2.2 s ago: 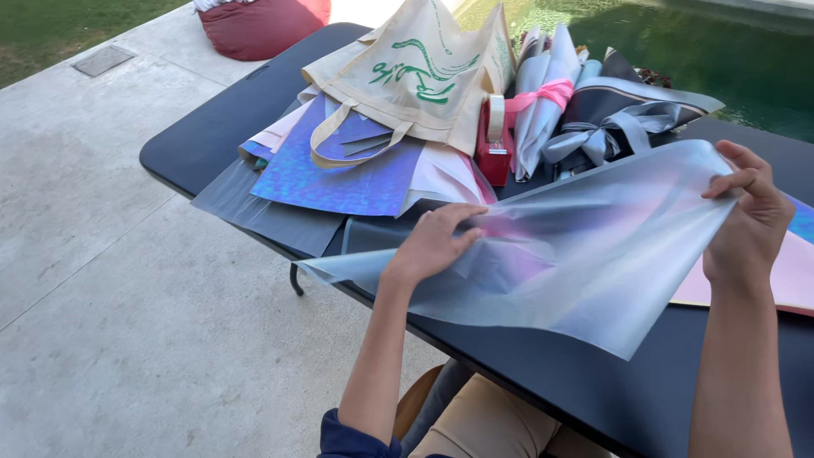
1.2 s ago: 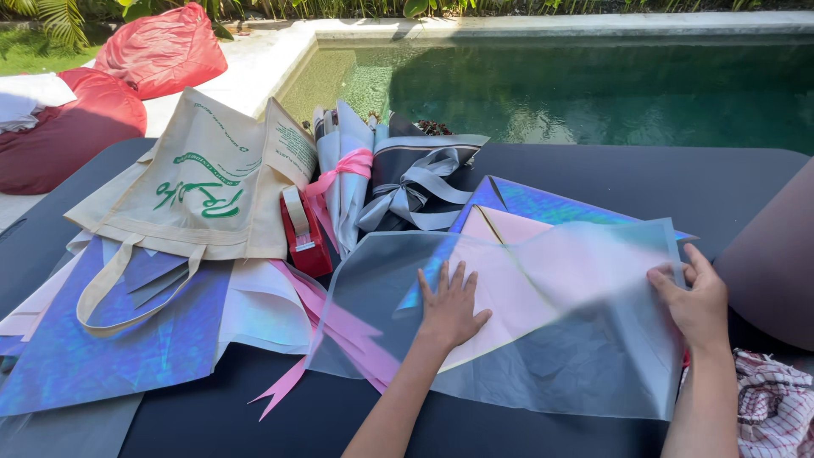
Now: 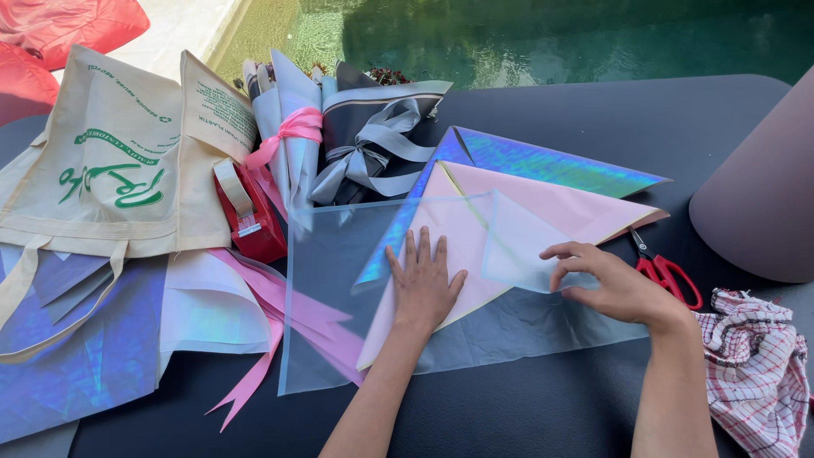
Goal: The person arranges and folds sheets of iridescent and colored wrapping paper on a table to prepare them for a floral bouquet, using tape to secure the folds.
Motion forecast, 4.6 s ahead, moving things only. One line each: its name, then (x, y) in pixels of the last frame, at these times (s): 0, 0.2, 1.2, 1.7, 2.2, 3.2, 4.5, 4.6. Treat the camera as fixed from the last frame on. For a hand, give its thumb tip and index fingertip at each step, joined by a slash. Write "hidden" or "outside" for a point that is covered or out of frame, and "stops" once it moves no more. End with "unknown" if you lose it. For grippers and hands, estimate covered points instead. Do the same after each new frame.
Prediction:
translucent light blue wrapping sheet: (464, 286) (463, 280) (467, 290) (458, 295) (447, 292) (447, 288) (460, 284) (458, 284)
left hand: (463, 270)/(441, 236) (458, 270)/(439, 235) (343, 243)/(303, 229) (314, 262)/(294, 235) (278, 244)/(279, 226) (339, 219)/(344, 207) (398, 237)/(417, 239) (401, 240)/(422, 244)
right hand: (565, 294)/(553, 300) (635, 224)/(625, 201) (512, 298)/(508, 265) (499, 305)/(486, 300) (497, 317)/(491, 314) (457, 293)/(447, 265) (467, 288)/(465, 263) (466, 289)/(466, 264)

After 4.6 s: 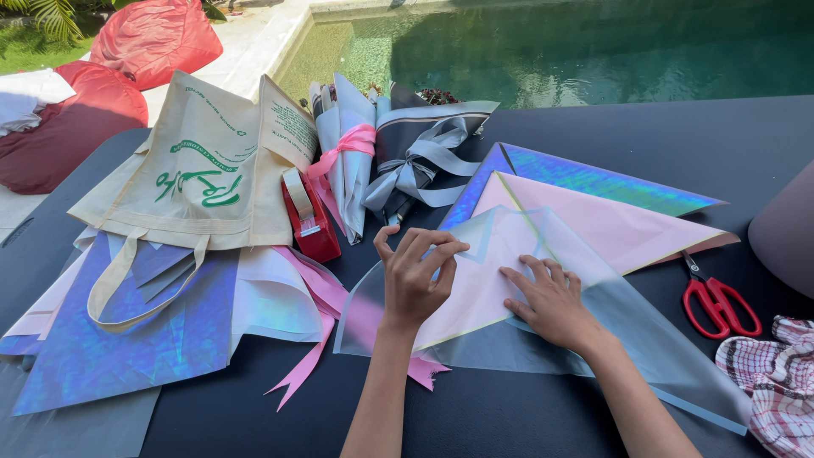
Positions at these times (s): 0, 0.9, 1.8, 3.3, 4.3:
translucent light blue wrapping sheet: (499, 293) (523, 288) (534, 286) (537, 286) (540, 297)
left hand: (446, 247)/(467, 251) (482, 263)/(504, 259) (487, 283)/(501, 278) (502, 303)/(498, 279) (526, 326)/(498, 276)
right hand: (506, 299)/(506, 275) (518, 291)/(526, 265) (544, 289)/(547, 262) (548, 293)/(552, 261) (565, 279)/(583, 250)

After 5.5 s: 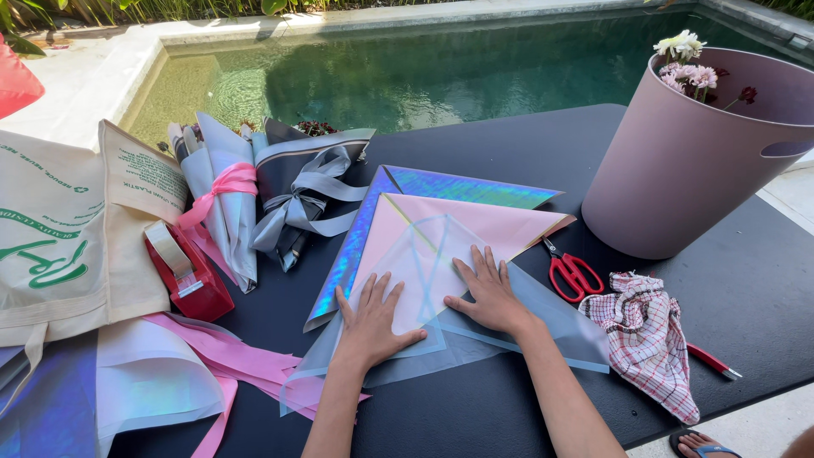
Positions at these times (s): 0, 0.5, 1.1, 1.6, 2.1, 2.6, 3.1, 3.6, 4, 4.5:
right hand: (439, 299)/(454, 264) (439, 299)/(454, 265) (444, 310)/(454, 266) (463, 336)/(454, 282) (446, 303)/(454, 271) (439, 304)/(449, 267) (447, 282)/(451, 261) stops

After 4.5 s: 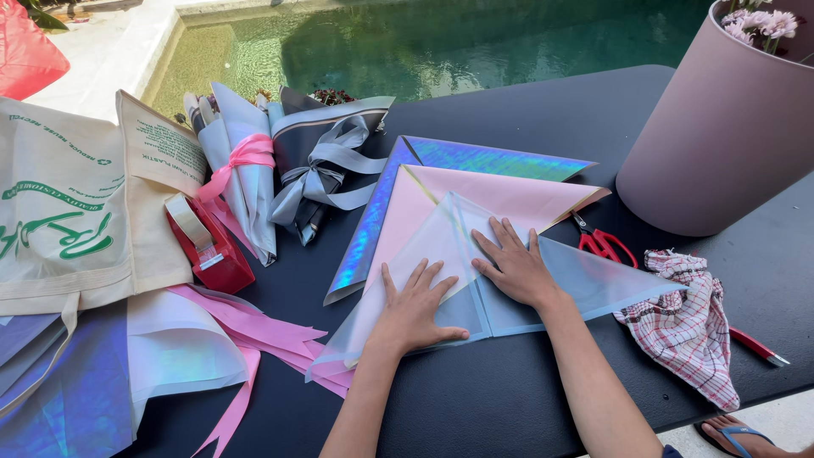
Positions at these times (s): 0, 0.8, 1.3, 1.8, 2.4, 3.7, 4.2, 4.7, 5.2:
left hand: (475, 337)/(456, 280) (476, 337)/(459, 280) (479, 306)/(464, 269) (482, 311)/(461, 265) (463, 260)/(445, 228) (470, 269)/(450, 230) (471, 267)/(461, 229) (482, 277)/(471, 232) (481, 279)/(466, 232)

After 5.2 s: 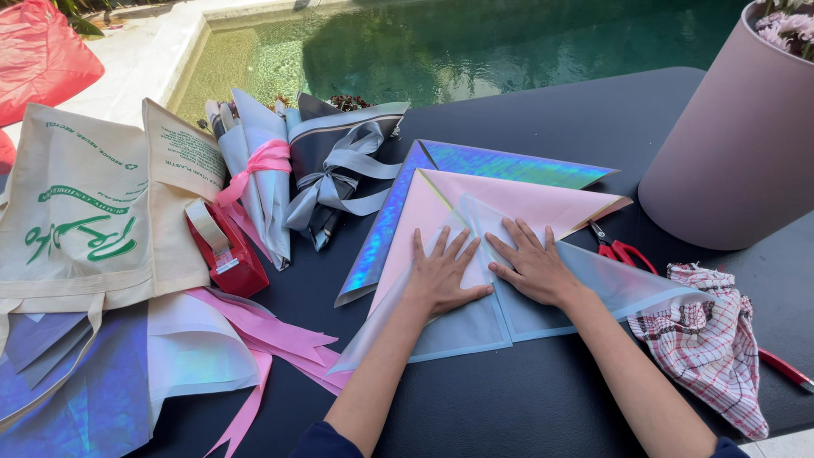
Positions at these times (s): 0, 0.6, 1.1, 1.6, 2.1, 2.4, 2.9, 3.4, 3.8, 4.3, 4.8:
translucent light blue wrapping sheet: (491, 280) (487, 279) (479, 288) (477, 288) (478, 288) (478, 288) (477, 289) (445, 308) (445, 308) (425, 308) (420, 308)
left hand: (494, 290)/(479, 242) (488, 286)/(478, 240) (480, 296)/(470, 249) (476, 291)/(468, 247) (478, 293)/(468, 247) (477, 294)/(469, 247) (476, 296)/(466, 248) (450, 316)/(434, 264) (449, 317)/(433, 263) (428, 321)/(414, 265) (421, 314)/(408, 267)
right hand: (487, 265)/(486, 240) (482, 267)/(484, 239) (473, 281)/(474, 251) (473, 281)/(474, 249) (471, 280)/(473, 247) (471, 281)/(472, 249) (469, 281)/(471, 249) (442, 296)/(438, 265) (442, 296)/(438, 264) (420, 298)/(418, 266) (412, 298)/(415, 268)

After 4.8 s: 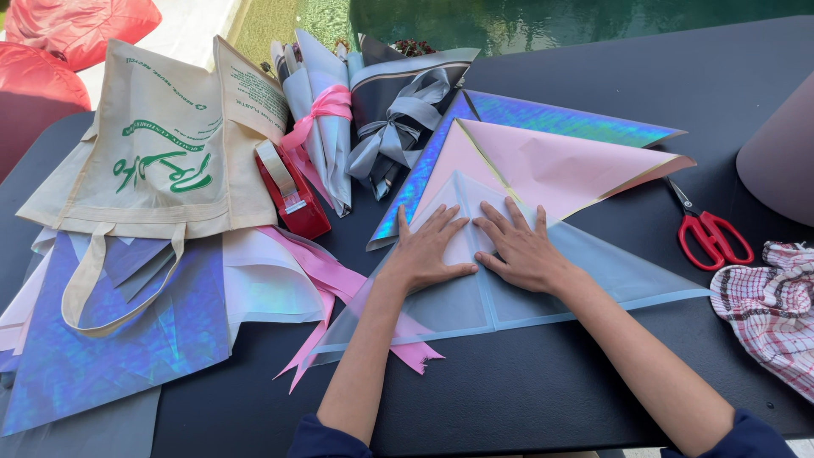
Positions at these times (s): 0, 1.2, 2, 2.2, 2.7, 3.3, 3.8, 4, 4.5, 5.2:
translucent light blue wrapping sheet: (480, 265) (427, 266) (425, 267) (423, 266) (426, 260) (417, 266) (428, 264) (443, 265) (461, 267) (464, 270)
small piece of clear tape: hidden hidden (303, 195) (294, 196) (306, 210) (314, 223) (420, 189) (446, 198) (467, 203) (457, 236)
left hand: (483, 270)/(469, 222) (423, 267)/(411, 225) (409, 263)/(391, 222) (408, 264)/(391, 220) (401, 261)/(389, 222) (395, 262)/(386, 225) (422, 263)/(409, 223) (443, 266)/(430, 224) (461, 264)/(452, 228) (462, 265)/(452, 228)
right hand: (473, 253)/(476, 224) (423, 247)/(418, 222) (305, 194)/(307, 199) (297, 191)/(299, 196) (311, 217)/(313, 221) (316, 223)/(319, 228) (421, 210)/(424, 185) (447, 234)/(450, 199) (465, 242)/(468, 206) (458, 235)/(460, 238)

